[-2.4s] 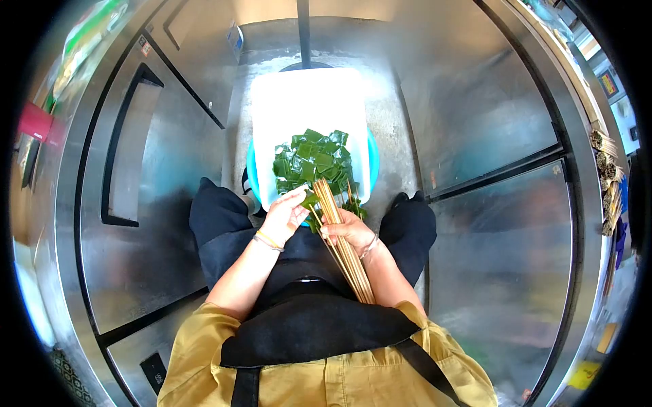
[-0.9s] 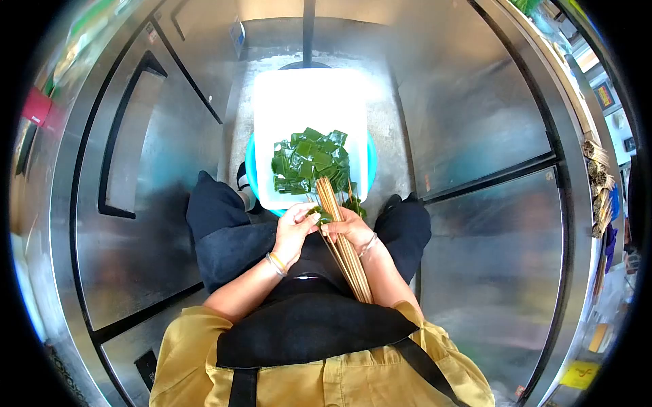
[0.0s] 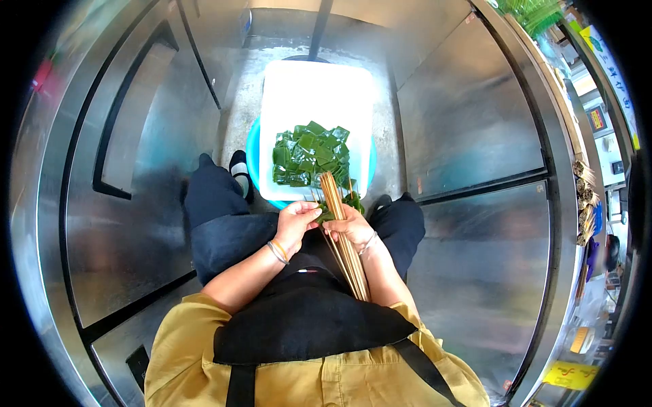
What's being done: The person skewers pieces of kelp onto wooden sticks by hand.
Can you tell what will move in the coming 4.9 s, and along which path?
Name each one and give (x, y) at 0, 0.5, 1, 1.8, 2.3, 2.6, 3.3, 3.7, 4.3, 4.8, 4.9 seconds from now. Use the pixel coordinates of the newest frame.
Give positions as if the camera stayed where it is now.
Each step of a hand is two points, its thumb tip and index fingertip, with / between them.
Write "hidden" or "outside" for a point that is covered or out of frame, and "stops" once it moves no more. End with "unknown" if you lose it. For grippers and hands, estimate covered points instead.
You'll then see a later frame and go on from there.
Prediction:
green kelp piece: hidden hidden hidden (299, 162) (301, 176) (301, 175) (303, 180) stops
left hand: (317, 209)/(316, 206) (324, 209)/(321, 207) (304, 173)/(310, 162) (297, 166)/(296, 161) (301, 182)/(300, 174) (298, 179)/(299, 174) (299, 177)/(300, 176) (298, 177)/(303, 174) (298, 177)/(302, 172) (299, 178)/(304, 177) (299, 179)/(304, 177)
right hand: (325, 225)/(325, 215) (327, 225)/(323, 217) (339, 222)/(334, 216) (328, 224)/(326, 217) (324, 225)/(323, 215) (322, 225)/(322, 215) stops

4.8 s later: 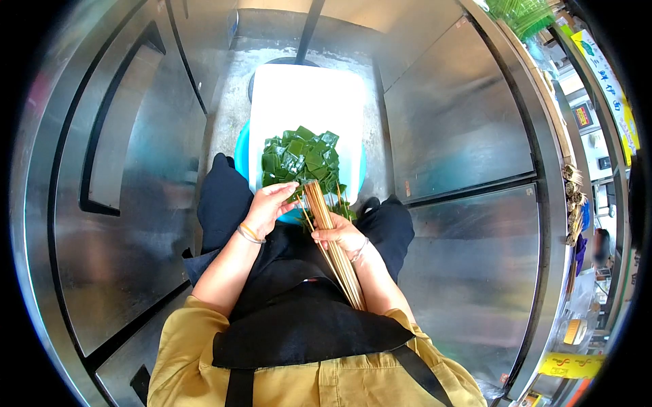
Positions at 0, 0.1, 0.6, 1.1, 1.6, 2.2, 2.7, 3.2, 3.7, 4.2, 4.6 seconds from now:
green kelp piece: (296, 193) (297, 194) (297, 199) (296, 195) (303, 202) (309, 214) hidden hidden hidden hidden hidden
left hand: (291, 187)/(297, 185) (292, 188)/(297, 186) (294, 194)/(298, 194) (292, 193)/(293, 186) (299, 200)/(302, 196) (309, 216)/(307, 210) (310, 211)/(304, 214) (312, 194)/(311, 203) (292, 171)/(291, 168) (277, 175)/(283, 163) (276, 176)/(279, 171)
right hand: (314, 236)/(318, 225) (314, 236)/(317, 224) (313, 237)/(316, 224) (313, 237)/(317, 225) (315, 236)/(318, 225) (319, 232)/(318, 221) (319, 234)/(315, 226) (326, 230)/(321, 224) stops

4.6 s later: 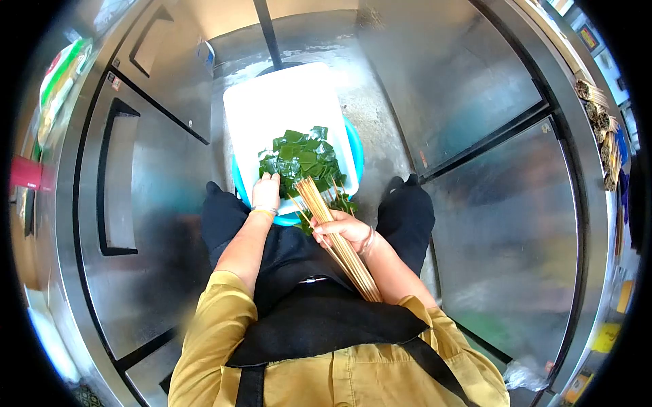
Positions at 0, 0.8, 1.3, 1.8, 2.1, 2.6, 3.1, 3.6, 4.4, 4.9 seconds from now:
green kelp piece: hidden (277, 188) (280, 192) (291, 205) (296, 204) (287, 197) (290, 200) (300, 210) (291, 205) (292, 206)
left hand: (273, 185)/(275, 179) (275, 191)/(272, 183) (278, 194)/(276, 186) (294, 205)/(296, 200) (292, 203)/(293, 198) (283, 192)/(282, 190) (282, 194)/(285, 194) (291, 201)/(294, 200) (283, 202)/(285, 198) (282, 202)/(283, 197)

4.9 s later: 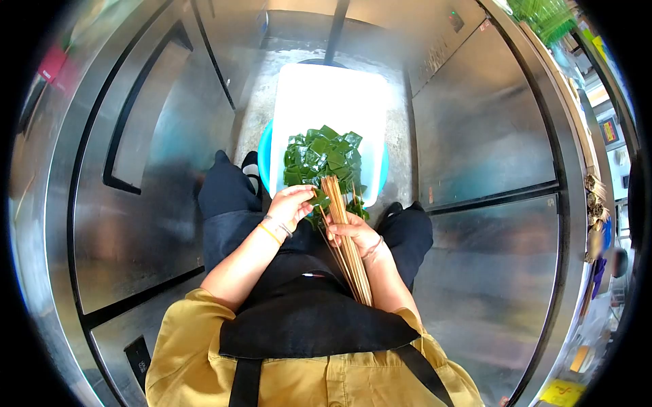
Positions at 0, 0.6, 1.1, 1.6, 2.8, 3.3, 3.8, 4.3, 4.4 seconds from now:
green kelp piece: (319, 198) (317, 186) (319, 192) (320, 194) (329, 211) hidden hidden hidden hidden
left hand: (311, 192)/(313, 188) (308, 181)/(311, 177) (311, 189)/(314, 185) (315, 187)/(316, 183) (325, 215)/(321, 209) (305, 181)/(305, 175) (298, 178)/(299, 177) (321, 189)/(321, 193) (323, 192)/(322, 196)

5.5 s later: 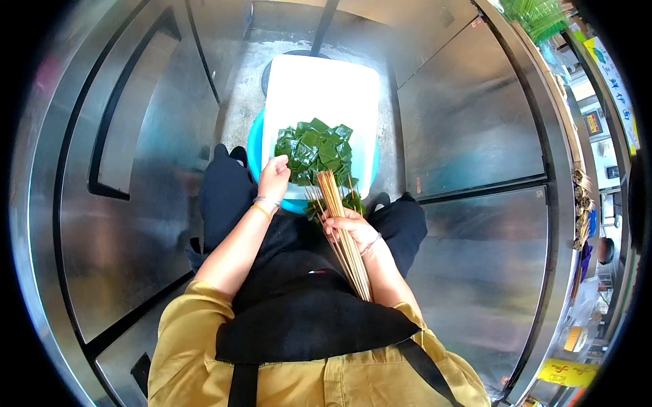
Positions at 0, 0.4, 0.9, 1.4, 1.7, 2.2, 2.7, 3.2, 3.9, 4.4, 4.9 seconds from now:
green kelp piece: hidden hidden (300, 171) (297, 181) (296, 177) (299, 175) (298, 176) (297, 177) (298, 178) (303, 185) (300, 183)
left hand: (288, 167)/(288, 157) (285, 161)/(286, 153) (293, 163)/(296, 160) (293, 180)/(292, 173) (294, 179)/(291, 174) (296, 180)/(295, 172) (294, 179)/(296, 175) (294, 180)/(292, 176) (296, 179)/(298, 176) (302, 184)/(301, 185) (297, 175)/(301, 173)

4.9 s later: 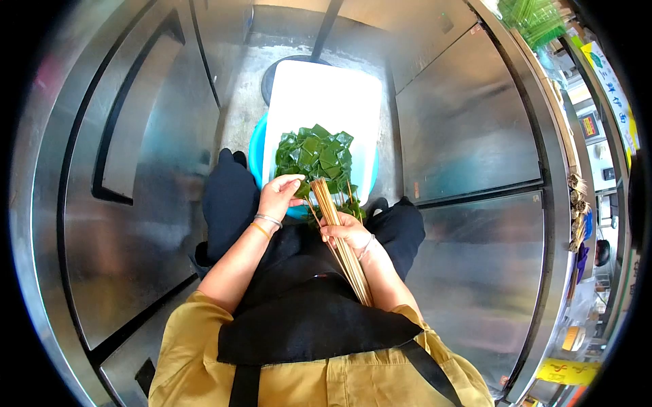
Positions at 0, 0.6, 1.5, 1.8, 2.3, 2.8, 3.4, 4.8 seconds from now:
green kelp piece: (303, 189) (306, 194) (320, 215) (324, 217) hidden hidden hidden hidden
left hand: (299, 181)/(303, 179) (301, 185)/(306, 185) (317, 206)/(319, 206) (319, 208)/(320, 207) (330, 210)/(329, 205) (317, 199)/(315, 203) (295, 179)/(289, 169) (301, 188)/(303, 182)

